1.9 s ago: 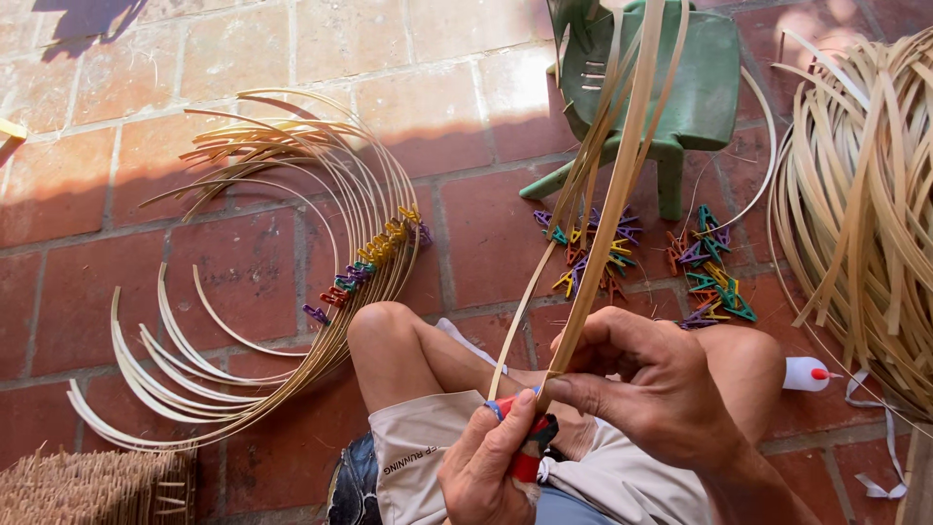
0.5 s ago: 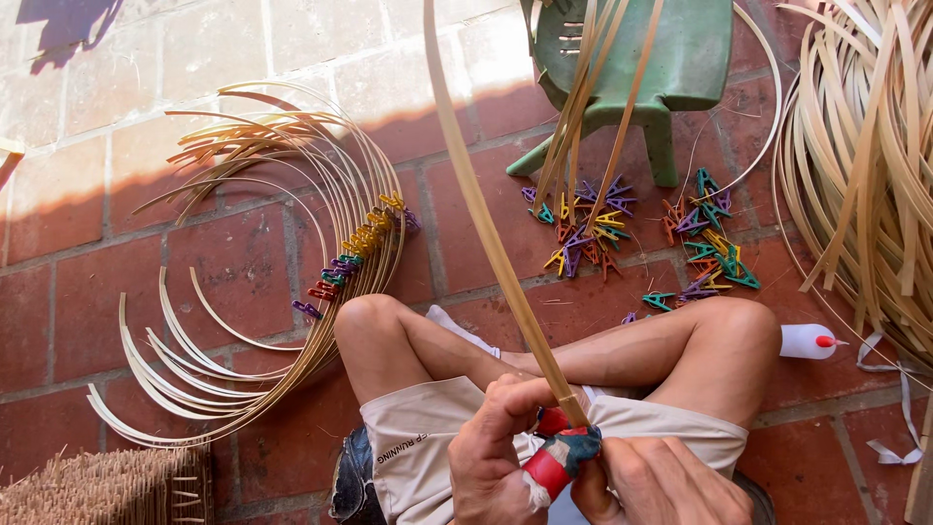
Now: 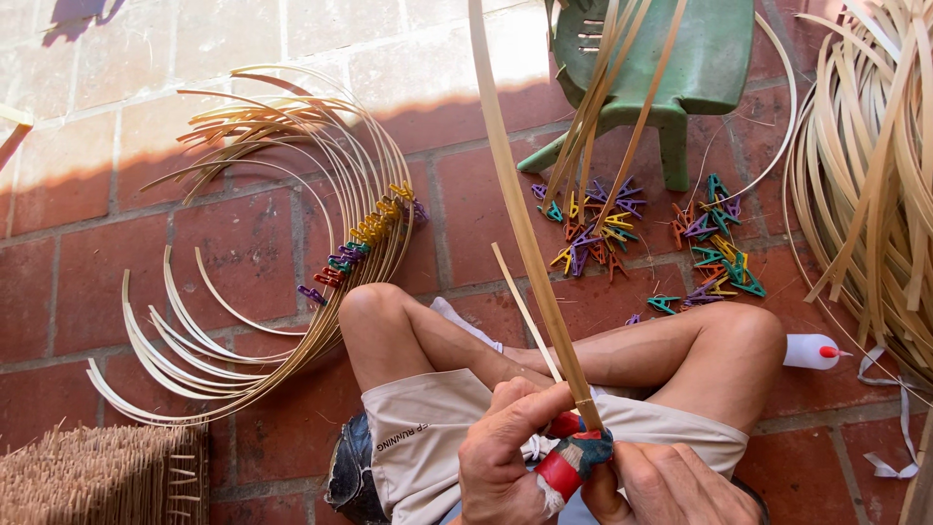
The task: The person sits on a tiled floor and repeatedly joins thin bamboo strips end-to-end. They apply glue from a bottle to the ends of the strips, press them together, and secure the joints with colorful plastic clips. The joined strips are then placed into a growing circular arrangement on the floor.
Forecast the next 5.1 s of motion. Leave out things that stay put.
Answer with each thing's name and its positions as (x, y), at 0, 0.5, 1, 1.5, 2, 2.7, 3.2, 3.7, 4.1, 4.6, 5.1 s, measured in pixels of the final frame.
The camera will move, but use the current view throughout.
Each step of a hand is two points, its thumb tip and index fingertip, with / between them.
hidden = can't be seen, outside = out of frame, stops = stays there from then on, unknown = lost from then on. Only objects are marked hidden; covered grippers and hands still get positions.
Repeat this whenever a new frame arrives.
white glue bottle with red cap: (811, 351) (811, 351) (814, 344) (804, 327) (621, 334) (657, 349) (772, 288) (817, 370) (810, 357) stops
curved bamboo strip: (516, 211) (230, 316) (433, 230) (510, 210) (521, 207) (539, 206) (528, 201) (448, 214) (440, 223) (505, 192) (554, 186)
curved bamboo strip: (528, 314) (569, 376) (523, 345) (509, 308) (491, 318) (494, 318) (499, 311) (541, 337) (544, 338) (519, 320) (511, 320)
orange plastic clip: hidden hidden hidden hidden hidden hidden hidden hidden hidden (612, 299) (587, 410)
left hand: (590, 450)/(576, 392) (436, 481)/(436, 436) (512, 463)/(502, 403) (553, 439)/(538, 375) (561, 438)/(545, 371) (569, 448)/(557, 373) (555, 448)/(546, 379) (490, 431)/(480, 364) (475, 424)/(465, 374) (544, 448)/(531, 383) (555, 457)/(557, 396)
right hand: (605, 432)/(622, 433) (837, 375)/(863, 370) (782, 324)/(844, 322) (778, 361)/(803, 321) (724, 400)/(682, 330) (733, 410)/(696, 365) (783, 338)/(820, 278) (791, 372)/(847, 376) (641, 305)/(664, 291) (634, 329)/(623, 308) (626, 443)/(579, 399)

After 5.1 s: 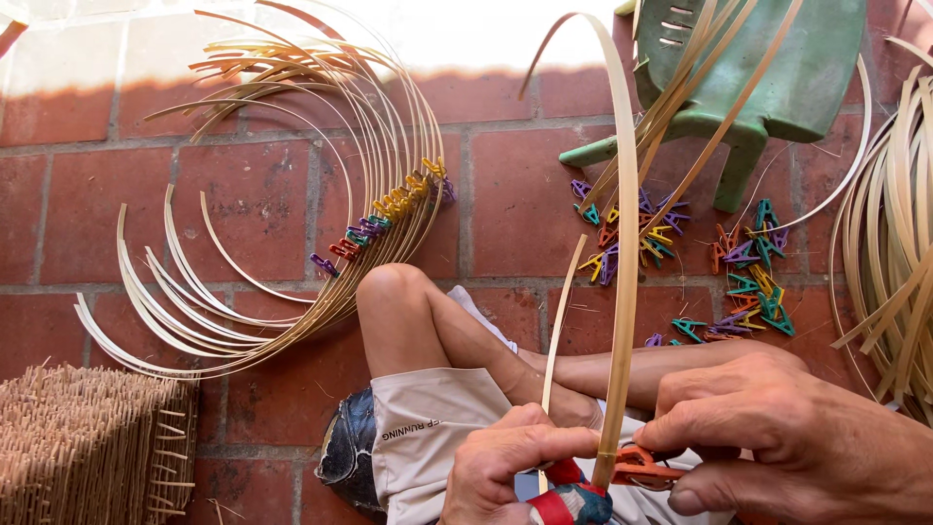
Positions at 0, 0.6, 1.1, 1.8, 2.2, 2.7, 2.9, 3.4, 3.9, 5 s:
curved bamboo strip: (628, 204) (477, 209) (556, 214) (640, 166) (561, 106) (201, 274) outside (338, 172) (356, 157) hidden
curved bamboo strip: (554, 343) (565, 358) (572, 312) (561, 304) (235, 319) outside (101, 311) (107, 400) (110, 395) hidden
orange plastic clip: (641, 470) (551, 431) (606, 442) hidden hidden hidden (70, 138) hidden hidden hidden
purple plastic clip: hidden hidden (609, 301) (559, 349) (481, 425) (83, 240) outside (319, 295) (325, 268) (331, 256)
left hand: (587, 501)/(596, 437) (478, 471)/(490, 407) (530, 486)/(534, 422) outside outside/(561, 524) outside (27, 207)/(54, 191) (325, 289)/(327, 287) (336, 271)/(337, 259) (456, 331)/(475, 316)
right hand: (683, 516)/(634, 457) (638, 280)/(626, 271) (599, 296)/(608, 292) outside/(545, 486) (439, 460)/(390, 345) (699, 290)/(697, 280) (680, 327)/(679, 319) (677, 338)/(679, 330) (659, 344)/(666, 335) (687, 48)/(698, 52)

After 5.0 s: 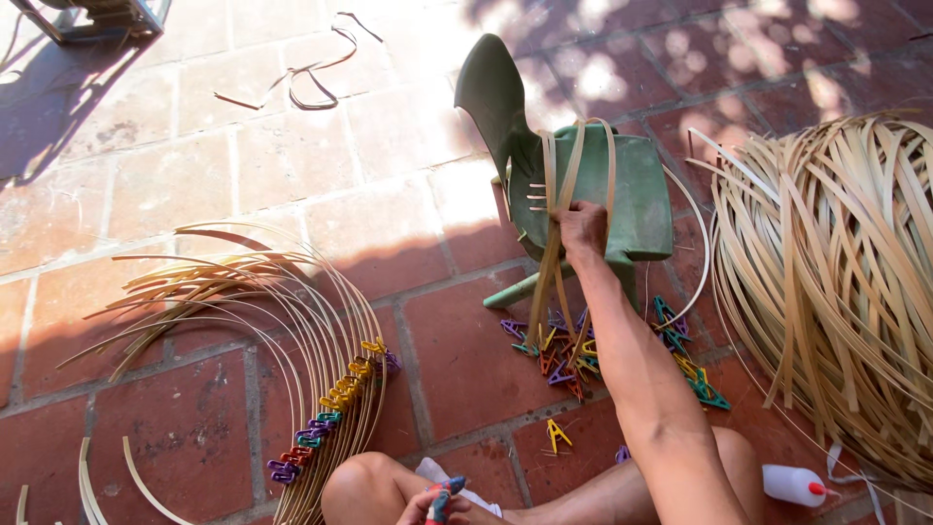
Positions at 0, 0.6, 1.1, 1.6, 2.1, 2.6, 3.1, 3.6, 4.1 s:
curved bamboo strip: (569, 182) (508, 245) (449, 344) (386, 449) (491, 349) (519, 312) (460, 348) (462, 350) (470, 346)
curved bamboo strip: (550, 182) (493, 260) (436, 363) (411, 489) outside (439, 442) outside (480, 510) outside
left hand: (432, 507)/(448, 481) (407, 324)/(433, 297) (336, 262)/(365, 252) (307, 268)/(342, 258) (246, 394)/(260, 351) outside outside outside outside/(468, 516)
right hand: (553, 203)/(563, 203) (537, 438)/(537, 436) (520, 517)/(520, 510) (521, 522)/(518, 523) (536, 478)/(537, 478) (548, 434)/(559, 436) (454, 382)/(458, 399) (460, 405)/(453, 405) (487, 515)/(471, 466)

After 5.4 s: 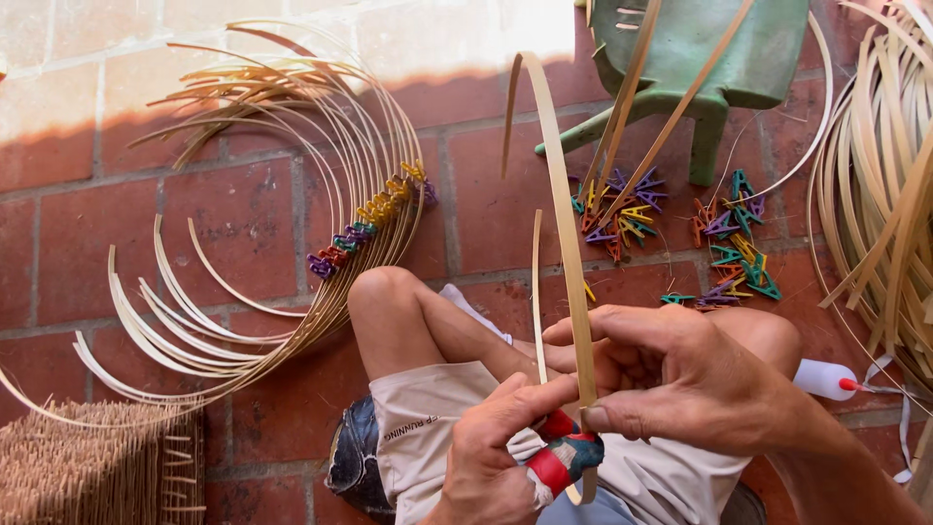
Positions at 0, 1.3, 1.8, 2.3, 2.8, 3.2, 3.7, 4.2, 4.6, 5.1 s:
white glue bottle with red cap: (827, 381) (870, 339) (773, 395) (785, 403) (751, 346) (843, 360) (826, 377) stops
curved bamboo strip: (566, 226) (554, 223) (579, 216) (588, 214) (573, 208) (547, 219) (499, 222) (514, 222) (569, 216) (587, 218)
curved bamboo strip: (536, 314) (559, 315) (544, 310) (535, 312) (538, 310) (568, 450) (574, 340) (548, 298) (543, 323) (542, 318)
yellow plastic clip: (586, 290) (586, 290) (586, 290) (586, 290) (586, 290) (586, 290) (586, 290) (590, 287) (606, 426) (597, 421)
left hand: (581, 456)/(584, 382) (582, 444)/(571, 374) (588, 442)/(589, 369) (592, 442)/(598, 367) (582, 430)/(581, 357) (567, 428)/(562, 354) (539, 431)/(529, 350) (542, 433)/(534, 371) (568, 458)/(565, 399) (567, 464)/(573, 408)
right hand: (583, 423)/(551, 337) (826, 368)/(863, 345) (760, 426)/(755, 353) (787, 430)/(747, 376) (758, 380)/(785, 305) (819, 354)/(883, 348) (713, 370)/(757, 358) (596, 303)/(594, 291) (648, 452)/(608, 419) (645, 456)/(603, 419)

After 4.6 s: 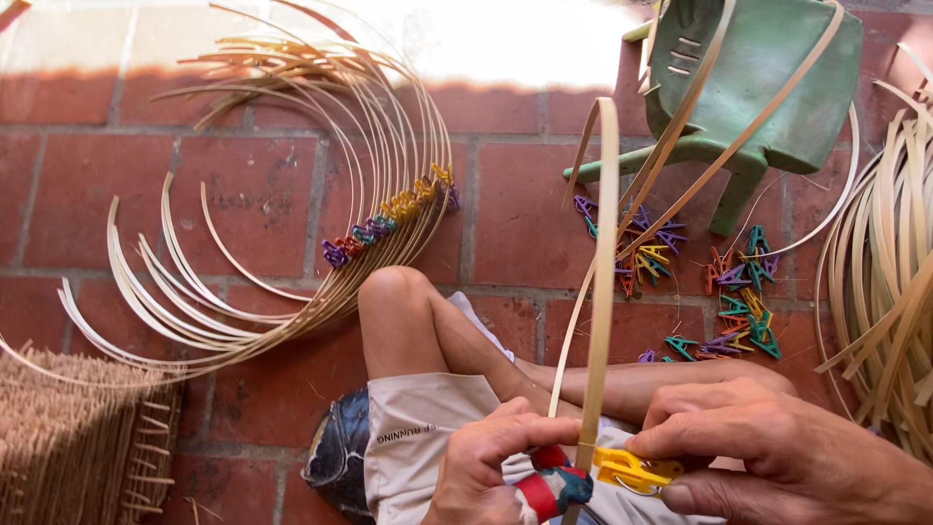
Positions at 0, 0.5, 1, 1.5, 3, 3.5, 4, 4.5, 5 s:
curved bamboo strip: (606, 248) (623, 249) (578, 235) (553, 237) (626, 233) (446, 354) (215, 115) (326, 162) (304, 135)
curved bamboo strip: (564, 350) (564, 347) (570, 358) (568, 365) (549, 398) (239, 430) (12, 351) (150, 358) hidden
yellow plastic clip: (634, 471) (630, 464) (596, 447) (571, 443) (641, 524) (170, 257) (240, 220) hidden hidden
orange plastic clip: hidden hidden hidden (609, 304) (548, 444) outside (199, 212) (314, 271) (314, 270)
left hand: (572, 492)/(578, 431) (572, 498)/(587, 442) (523, 494)/(533, 425) (493, 494)/(501, 429) (562, 513)/(567, 477) (51, 400)/(97, 331) (203, 230)/(211, 235) (304, 290)/(304, 282) (395, 313)/(406, 302)
right hand: (663, 501)/(624, 460) (664, 506)/(622, 460) (674, 285)/(672, 274) (629, 305)/(621, 292) (580, 488)/(537, 367) (737, 340)/(734, 334) (683, 372)/(685, 364) (656, 289)/(656, 281) (667, 183)/(672, 187)

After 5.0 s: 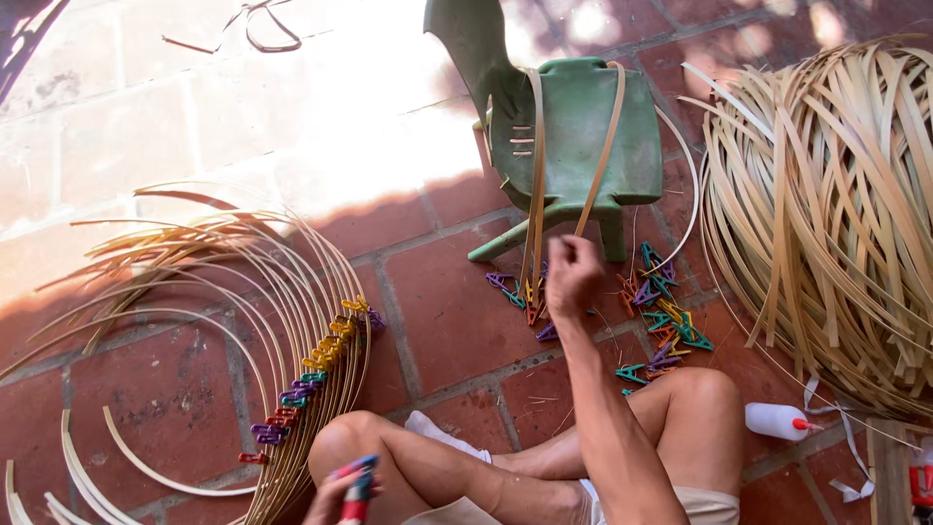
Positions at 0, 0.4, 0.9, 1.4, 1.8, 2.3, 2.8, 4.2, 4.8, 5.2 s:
curved bamboo strip: (604, 157) (594, 133) (607, 144) (630, 98) (571, 224) (535, 210) (462, 299) (507, 300) (497, 300) (469, 408)
curved bamboo strip: (538, 168) (538, 168) (547, 161) (598, 140) (443, 271) (430, 524) (484, 503) (502, 489) (477, 491) (493, 427)
left hand: (359, 454)/(368, 435) (464, 411)/(474, 394) (471, 442)/(479, 426) (512, 323)/(523, 303) (401, 165)/(438, 164) (255, 505)/(281, 410) outside/(464, 492) outside/(493, 477) outside/(500, 491) outside
right hand: (556, 240)/(561, 241) (545, 256)/(547, 258) (547, 249)/(552, 247) (607, 226)/(612, 230) (561, 465)/(568, 458) (549, 401)/(538, 397) (468, 335)/(452, 329) (525, 458)/(492, 399) (521, 443)/(497, 383) outside

